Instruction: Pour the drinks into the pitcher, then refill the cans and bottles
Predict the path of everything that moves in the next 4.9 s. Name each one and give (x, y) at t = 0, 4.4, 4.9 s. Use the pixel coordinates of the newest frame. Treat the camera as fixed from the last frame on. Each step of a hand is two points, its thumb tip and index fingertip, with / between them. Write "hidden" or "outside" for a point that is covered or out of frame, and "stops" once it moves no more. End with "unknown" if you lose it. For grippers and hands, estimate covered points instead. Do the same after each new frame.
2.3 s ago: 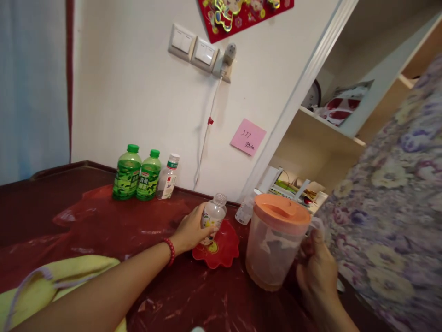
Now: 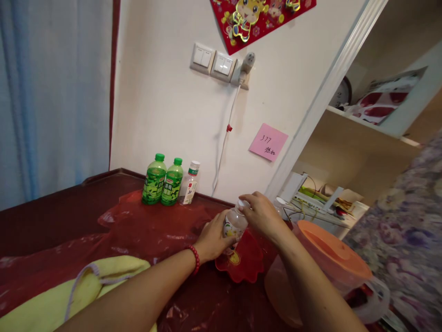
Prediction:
small clear bottle with yellow and white label: (233, 229) (275, 212) (275, 212)
clear bottle with green band and white-red label: (190, 184) (191, 247) (194, 249)
white bottle cap: (241, 204) (280, 193) (280, 193)
wide white bottle cap with clear rim: (195, 164) (230, 269) (233, 274)
left hand: (237, 238)/(235, 216) (219, 265)/(251, 239) (217, 268)/(229, 265)

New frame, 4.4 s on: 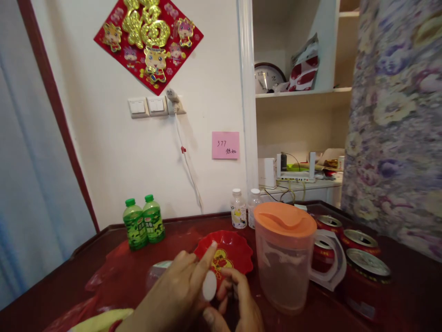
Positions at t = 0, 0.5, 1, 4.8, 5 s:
clear pitcher with orange lid: (285, 255) (285, 255) (285, 255) (258, 221) (253, 217)
clear bottle with green band and white-red label: (173, 279) (183, 278) (180, 268) (215, 244) (216, 245)
wide white bottle cap with clear rim: (209, 286) (219, 289) (210, 289) hidden hidden
left hand: (193, 287)/(217, 248) (196, 290)/(210, 282) (194, 282)/(206, 278) (221, 234)/(222, 221) (222, 234)/(222, 224)

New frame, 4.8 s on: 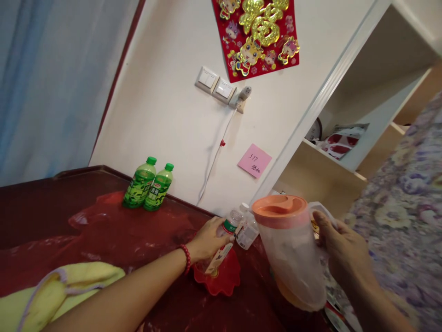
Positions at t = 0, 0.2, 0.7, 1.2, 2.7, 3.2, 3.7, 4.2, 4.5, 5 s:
clear pitcher with orange lid: (290, 249) (291, 244) (288, 234) (289, 231) (290, 227) (290, 226) (290, 226) (292, 225) stops
right hand: (314, 212)/(321, 235) (304, 203)/(312, 222) (292, 194)/(305, 211) (289, 190)/(307, 208) (282, 186)/(302, 202) (279, 185)/(299, 200) (281, 185)/(299, 199) (281, 184)/(300, 198) (281, 183)/(296, 195) (280, 181)/(295, 193)

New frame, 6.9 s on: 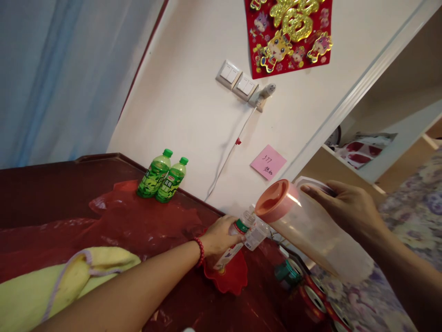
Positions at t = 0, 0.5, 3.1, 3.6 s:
clear pitcher with orange lid: (313, 230) (313, 230) (293, 287) (293, 287)
wide white bottle cap with clear rim: (189, 330) (189, 330) (189, 330) outside

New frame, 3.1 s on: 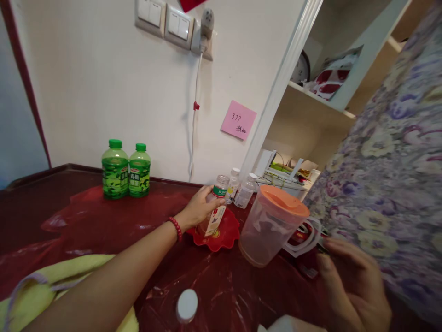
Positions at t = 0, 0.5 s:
right hand: (316, 252)/(325, 240) (172, 326)/(172, 290)

